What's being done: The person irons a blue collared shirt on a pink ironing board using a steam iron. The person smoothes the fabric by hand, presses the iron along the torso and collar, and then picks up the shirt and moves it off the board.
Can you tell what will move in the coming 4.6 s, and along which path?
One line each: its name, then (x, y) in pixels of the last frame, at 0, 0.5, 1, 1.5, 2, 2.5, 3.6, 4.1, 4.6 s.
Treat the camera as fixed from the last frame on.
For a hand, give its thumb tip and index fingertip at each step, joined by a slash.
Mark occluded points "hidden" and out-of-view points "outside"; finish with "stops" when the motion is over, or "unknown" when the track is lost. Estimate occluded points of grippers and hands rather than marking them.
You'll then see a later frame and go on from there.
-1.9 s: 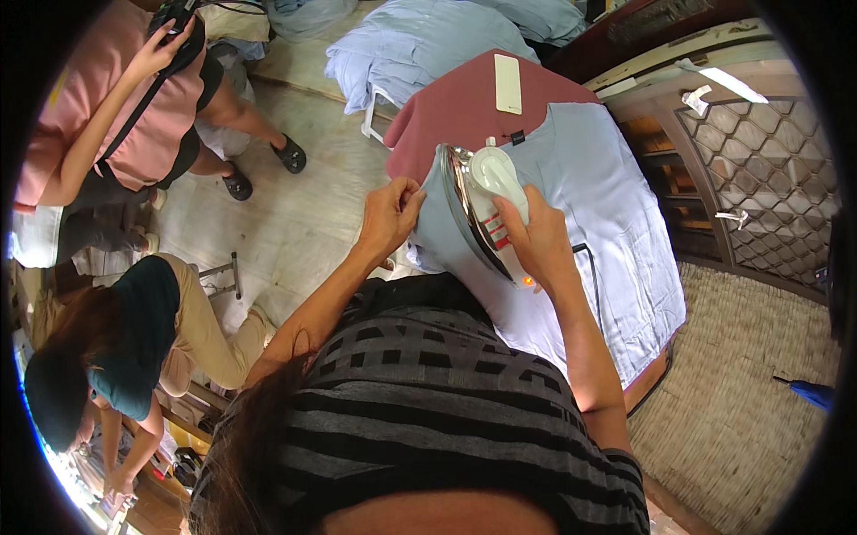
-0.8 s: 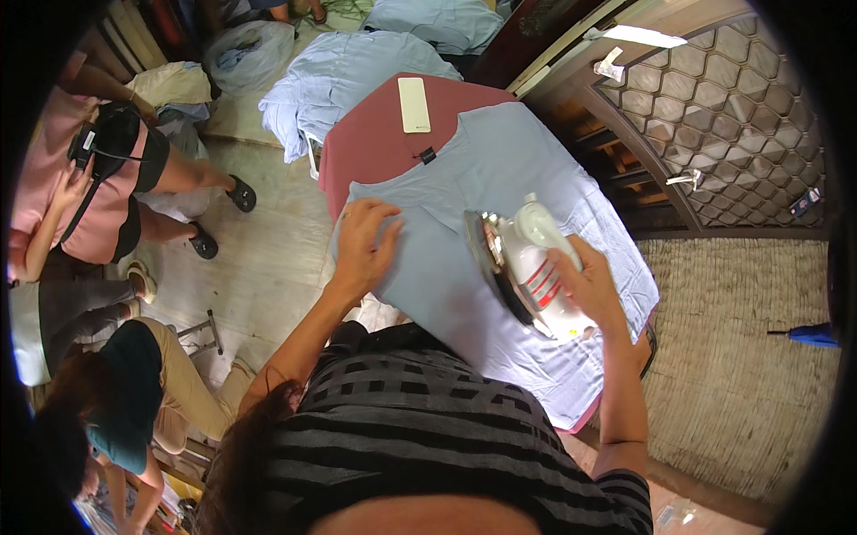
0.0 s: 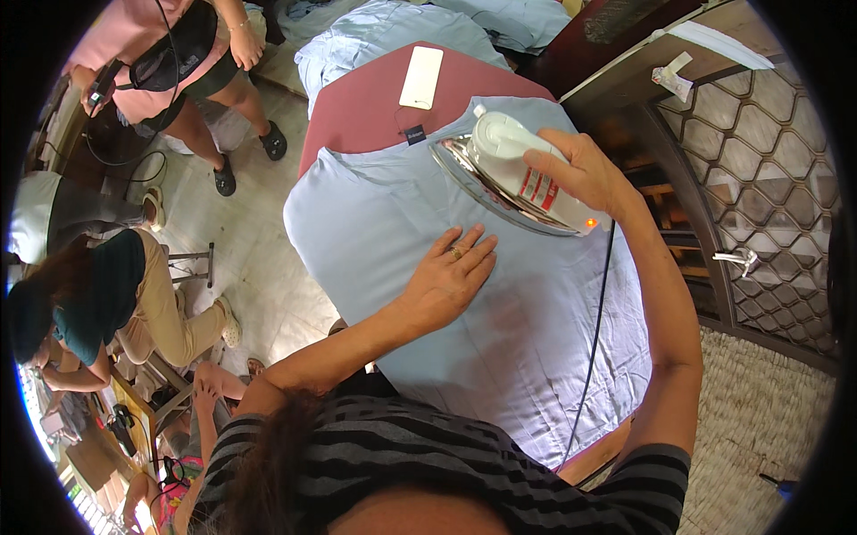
white steam iron: (516, 174) (522, 193) (543, 220) (528, 208) (519, 200) (525, 193) (493, 170) (510, 181) (519, 194)
left hand: (478, 277)/(490, 258) (431, 203)/(437, 192) (449, 169)/(444, 162) (439, 166)/(435, 158) (438, 163)/(434, 155) (435, 165)/(433, 154) (434, 252)/(440, 229) (409, 195)/(410, 176) (416, 178)/(411, 171)
right hand: (529, 154)/(535, 160) (538, 181)/(547, 183) (565, 220)/(574, 219) (554, 207)/(564, 204) (557, 206)/(561, 196) (550, 191)/(563, 194) (517, 164)/(532, 166) (531, 178)/(545, 179) (547, 193)/(559, 190)

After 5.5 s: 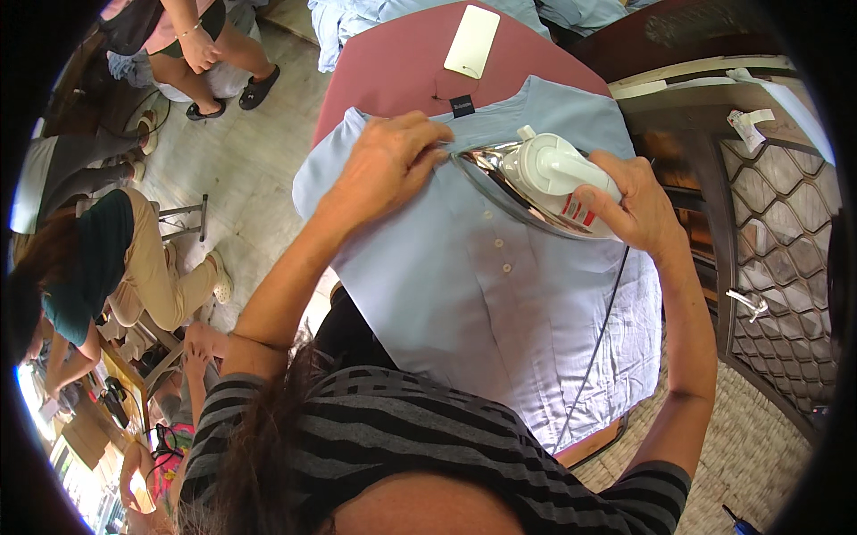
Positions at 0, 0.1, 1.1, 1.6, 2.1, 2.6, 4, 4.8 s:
white steam iron: (546, 185) (544, 182) (455, 154) (390, 138) (494, 230) (402, 344) (406, 265) (529, 298)
left hand: (441, 151)/(445, 139) (432, 152)/(436, 138) (359, 111)/(367, 91) (334, 160)/(325, 161) (346, 156)/(344, 139) (425, 174)/(432, 160) (449, 164)/(449, 160) (457, 165)/(457, 155)
right hand: (580, 192)/(592, 188) (578, 189)/(590, 184) (473, 150)/(494, 133) (396, 122)/(439, 121) (505, 224)/(534, 233) (403, 363)/(421, 354) (413, 287)/(399, 287) (539, 329)/(556, 307)

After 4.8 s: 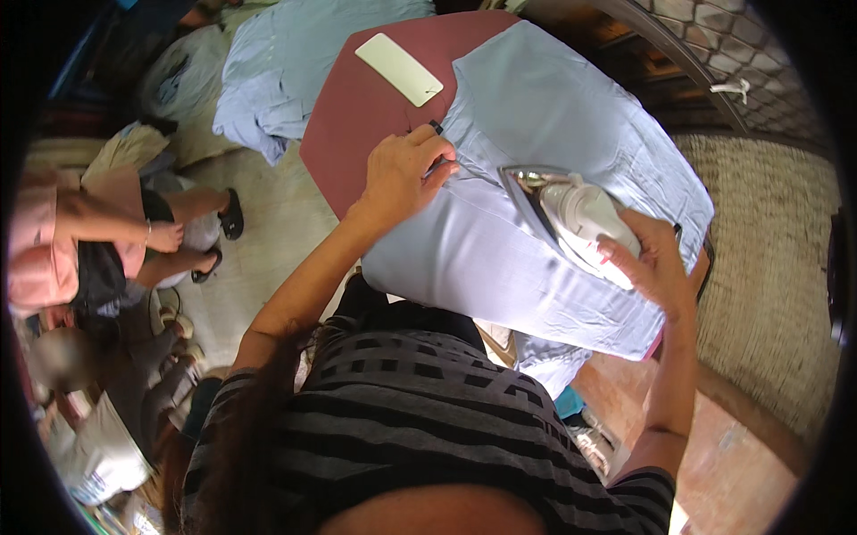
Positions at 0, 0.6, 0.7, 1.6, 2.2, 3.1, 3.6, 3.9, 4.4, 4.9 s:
white steam iron: (578, 227) (532, 145) (525, 147) (523, 144) (510, 145) (532, 132) (539, 120) (497, 130) (495, 131) (536, 99)
left hand: (454, 166)/(449, 160) (438, 163)/(437, 157) (435, 163)/(434, 155) (467, 213)/(472, 206) (479, 219)/(482, 212) (442, 215)/(432, 191) (515, 221)/(514, 200) (519, 223)/(517, 202) (410, 213)/(385, 191) (400, 213)/(372, 189)
right hand: (600, 245)/(600, 218) (548, 147)/(555, 123) (544, 146)/(548, 122) (545, 142)/(545, 116) (545, 156)/(544, 121) (559, 137)/(559, 113) (551, 108)/(547, 89) (510, 124)/(510, 96) (506, 126)/(506, 98) (532, 86)/(539, 75)

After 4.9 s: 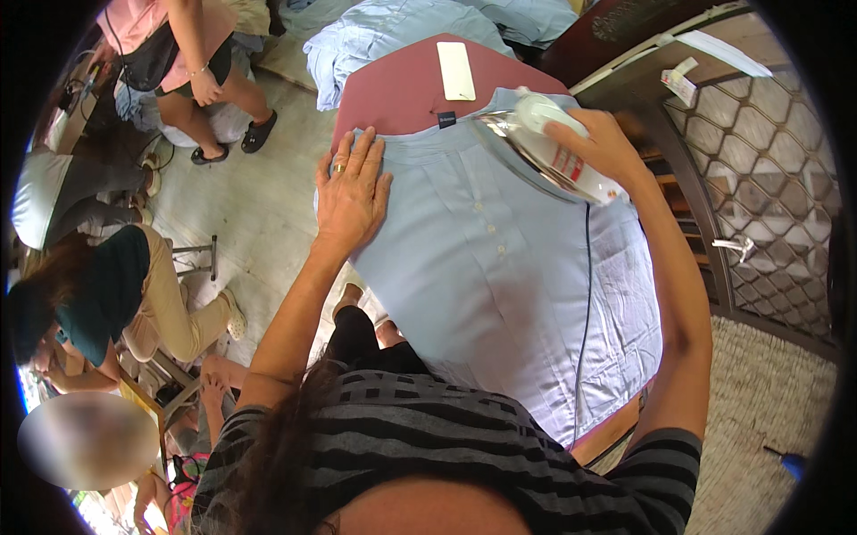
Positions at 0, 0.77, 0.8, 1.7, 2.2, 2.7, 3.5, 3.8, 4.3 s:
white steam iron: (546, 150) (563, 275) (560, 261) (552, 126) (546, 108) (546, 100) (554, 103) stops
left hand: (384, 177)/(378, 143) (500, 113)/(499, 96) (501, 111)/(499, 95) (424, 237)/(418, 232) (336, 284)/(334, 278) (340, 387)/(335, 386) (334, 367)/(332, 365) (327, 366)/(326, 365) (327, 366)/(326, 365)
right hand: (547, 131)/(560, 138) (589, 268)/(584, 274) (587, 254)/(584, 261) (556, 101)/(557, 108) (558, 66)/(557, 83) (554, 72)/(558, 82) (555, 70)/(558, 81) (552, 65)/(554, 76) (556, 63)/(555, 71)

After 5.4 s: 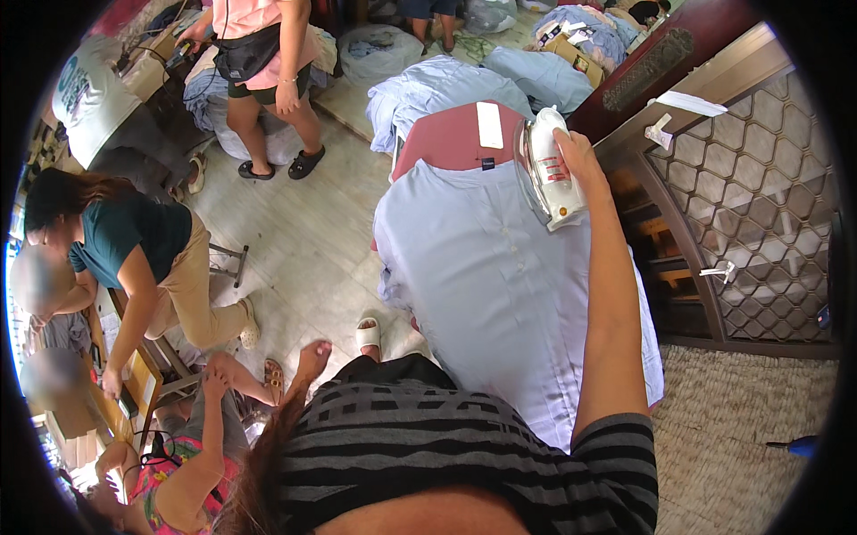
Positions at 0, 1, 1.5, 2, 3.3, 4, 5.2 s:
white steam iron: (549, 170) (480, 297) (427, 234) (441, 238) (507, 190) (503, 184) (490, 295)
left hand: (326, 346)/(325, 345) (428, 172)/(414, 166) (424, 167)/(419, 169) (426, 168)/(415, 170) (418, 165)/(407, 169) (417, 162)/(405, 166) (479, 194)/(474, 190)
right hand: (551, 127)/(554, 148) (499, 282)/(506, 287) (435, 216)/(450, 230) (449, 219)/(453, 232) (518, 189)/(528, 185) (514, 187)/(525, 179) (500, 295)/(506, 302)

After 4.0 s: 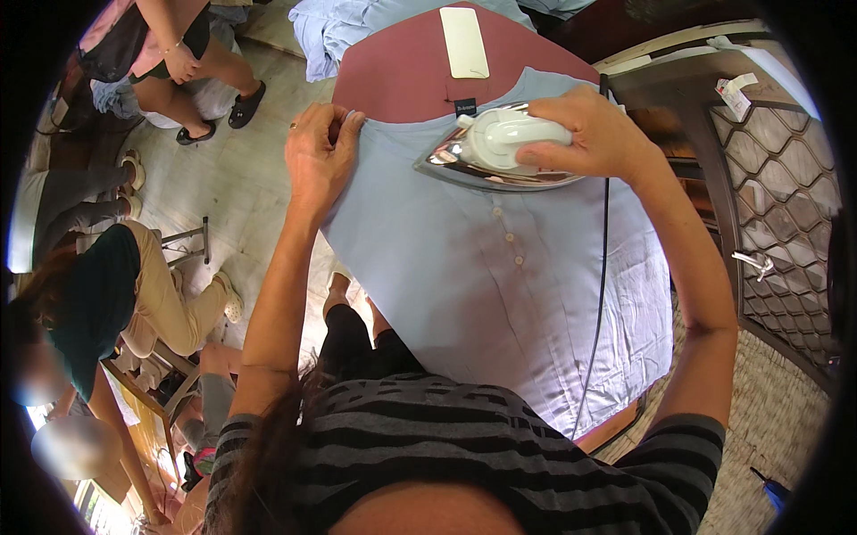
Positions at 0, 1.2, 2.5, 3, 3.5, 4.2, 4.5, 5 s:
white steam iron: (501, 150) (485, 326) (543, 507) (579, 467) (579, 416) (560, 431) (534, 475) (572, 457)
left hand: (361, 116)/(344, 124) (461, 154)/(454, 147) (523, 408)/(554, 397) (523, 388)/(559, 367) (537, 328)/(564, 299) (530, 318)/(561, 293) (530, 316)/(560, 289) (525, 315)/(557, 286)
right hand: (520, 160)/(535, 139) (499, 333)/(507, 327) (568, 523)/(555, 514) (588, 474)/(582, 469) (585, 428)/(599, 416) (565, 443)/(579, 433) (556, 481)/(548, 479) (577, 462)/(581, 464)

